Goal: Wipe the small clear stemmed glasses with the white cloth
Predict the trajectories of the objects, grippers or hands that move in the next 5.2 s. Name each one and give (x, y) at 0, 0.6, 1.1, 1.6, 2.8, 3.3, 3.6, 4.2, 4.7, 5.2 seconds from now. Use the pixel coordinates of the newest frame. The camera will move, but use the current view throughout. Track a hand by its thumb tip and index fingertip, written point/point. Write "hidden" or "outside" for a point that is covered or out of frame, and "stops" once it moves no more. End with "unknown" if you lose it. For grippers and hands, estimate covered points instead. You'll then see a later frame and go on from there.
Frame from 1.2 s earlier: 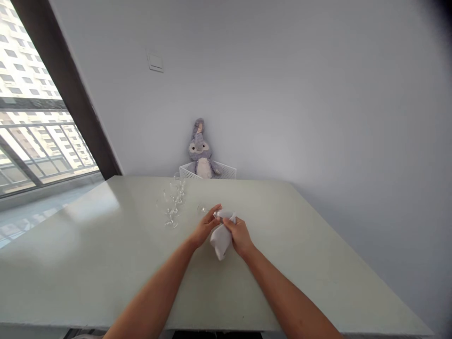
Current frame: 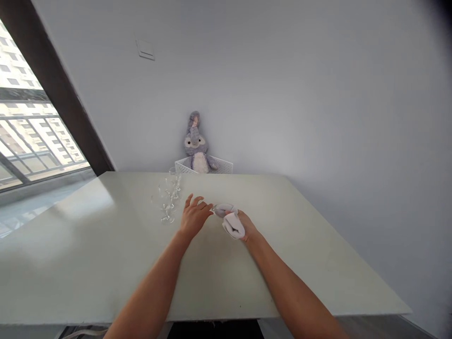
white cloth: hidden (212, 206) (238, 215) (229, 226) (211, 247) (216, 247) (218, 262) stops
small clear stemmed glass: (218, 209) (209, 209) (226, 212) (230, 200) (185, 201) (199, 204) (197, 202) (281, 184) (280, 180) (278, 180)
left hand: (212, 213)/(216, 207) (211, 215)/(210, 217) (221, 218)/(220, 215) (219, 215)/(221, 210) (193, 200)/(178, 196) (208, 210)/(190, 201) (207, 210)/(187, 201) (218, 220)/(218, 204) (217, 220)/(217, 205) (201, 208)/(199, 200)

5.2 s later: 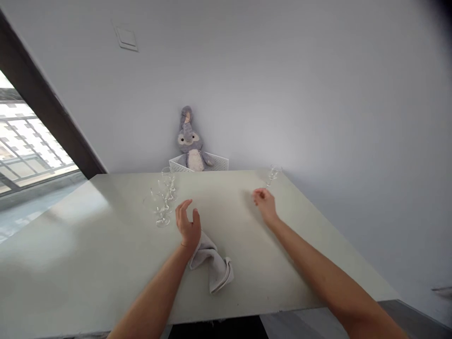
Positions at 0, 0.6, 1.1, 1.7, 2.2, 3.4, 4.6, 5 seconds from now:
white cloth: (213, 263) (215, 256) (228, 228) (241, 218) (238, 224) (223, 229) (229, 226) (243, 197)
small clear stemmed glass: (160, 210) (153, 215) (160, 207) (209, 208) (207, 211) (216, 214) (223, 212) (215, 200)
left hand: (195, 211)/(193, 203) (142, 223)/(149, 223) (152, 209)/(160, 212) (214, 206)/(208, 202) (213, 210)/(207, 205) (218, 211)/(223, 207) (219, 218)/(218, 210) (209, 211)/(211, 210)

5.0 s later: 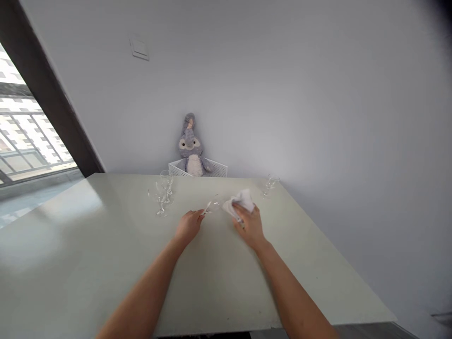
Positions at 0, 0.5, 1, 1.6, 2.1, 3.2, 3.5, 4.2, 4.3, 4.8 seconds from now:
white cloth: (239, 203) (240, 226) (220, 239) (222, 245) (206, 245) (222, 252) (222, 252) (219, 229) (220, 235) (246, 215)
small clear stemmed glass: (211, 204) (230, 222) (226, 210) (208, 216) (184, 206) (273, 189) stops
small clear stemmed glass: (160, 201) (160, 201) (160, 201) (160, 201) (160, 201) (160, 201) (160, 201) (159, 199) (159, 197) (190, 200)
left hand: (204, 216)/(206, 215) (219, 229)/(222, 227) (218, 227)/(223, 224) (214, 215)/(209, 208) (193, 205)/(179, 199) (215, 226)/(215, 213) (210, 220)/(209, 211) (149, 201)/(158, 204) (149, 199)/(158, 202) (188, 203)/(185, 197)
right hand: (235, 219)/(232, 207) (248, 207)/(239, 210) (225, 220)/(220, 218) (214, 231)/(214, 227) (209, 245)/(205, 242) (270, 195)/(270, 196) unknown

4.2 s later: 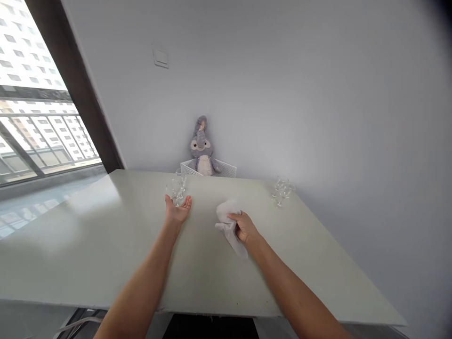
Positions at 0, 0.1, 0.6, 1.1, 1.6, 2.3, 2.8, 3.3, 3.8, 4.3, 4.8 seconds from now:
white cloth: (230, 224) (231, 230) (256, 212) (224, 220) (221, 231) (224, 224) (227, 225) (235, 224) (246, 201) (232, 211) (242, 212)
small clear stemmed glass: (177, 193) (176, 192) (205, 195) (216, 204) (218, 209) (217, 213) (224, 211) (229, 216) (219, 201) (225, 214) (235, 217)
left hand: (167, 195)/(174, 198) (168, 193)/(174, 196) (203, 198)/(200, 193) (220, 212)/(217, 200) (221, 216)/(224, 206) (221, 213)/(226, 212) (220, 215)/(220, 207) (222, 222)/(221, 218) (216, 209)/(218, 215) (225, 228)/(225, 230) (227, 224)/(230, 211)
right hand: (228, 214)/(230, 211) (232, 213)/(233, 211) (264, 204)/(261, 206) (225, 220)/(222, 213) (226, 220)/(221, 219) (224, 221)/(221, 222) (226, 219)/(226, 223) (238, 221)/(234, 227) (249, 210)/(242, 207) (234, 215)/(230, 213) (246, 208)/(242, 206)

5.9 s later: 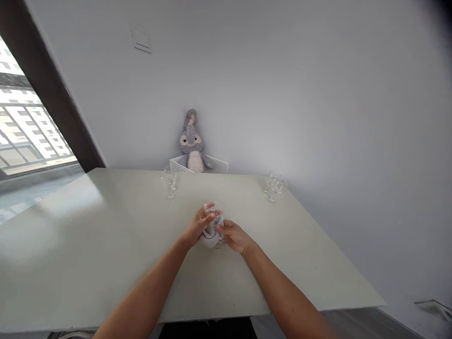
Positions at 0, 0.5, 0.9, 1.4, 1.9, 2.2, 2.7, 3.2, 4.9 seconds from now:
white cloth: (213, 234) (223, 211) (218, 212) (214, 218) (230, 246) (216, 232) (221, 222) (201, 236) hidden
small clear stemmed glass: (211, 216) (208, 214) (201, 209) (201, 206) (211, 210) (205, 211) (210, 211) (224, 224) (284, 197)
left hand: (214, 213)/(215, 205) (210, 209)/(208, 211) (204, 205)/(198, 205) (210, 209)/(198, 201) (208, 214)/(211, 201) (209, 210)/(203, 201) (215, 216)/(199, 202) (228, 234)/(218, 209) (160, 190)/(169, 188)
right hand: (217, 225)/(213, 228) (226, 222)/(218, 216) (225, 222)/(216, 219) (221, 224)/(215, 215) (225, 228)/(218, 213) (220, 229)/(216, 214) (221, 219)/(218, 216) (222, 219)/(221, 214) unknown

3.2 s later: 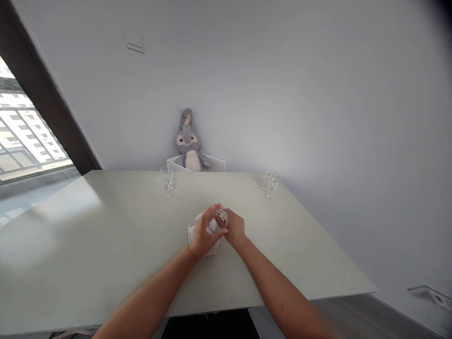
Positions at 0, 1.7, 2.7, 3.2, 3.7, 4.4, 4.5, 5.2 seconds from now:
white cloth: (198, 234) hidden (217, 219) (214, 220) (215, 219) (218, 217) (214, 221) (214, 219)
small clear stemmed glass: (219, 220) (278, 192) stops
small clear stemmed glass: (167, 186) (166, 185) (205, 206) (205, 210) stops
left hand: (225, 230)/(213, 207) (157, 190)/(165, 188) (210, 209)/(207, 203) (211, 210)/(214, 207) (210, 209)/(214, 205) (212, 212)/(215, 203) (213, 214)/(214, 202) (207, 208)/(213, 205)

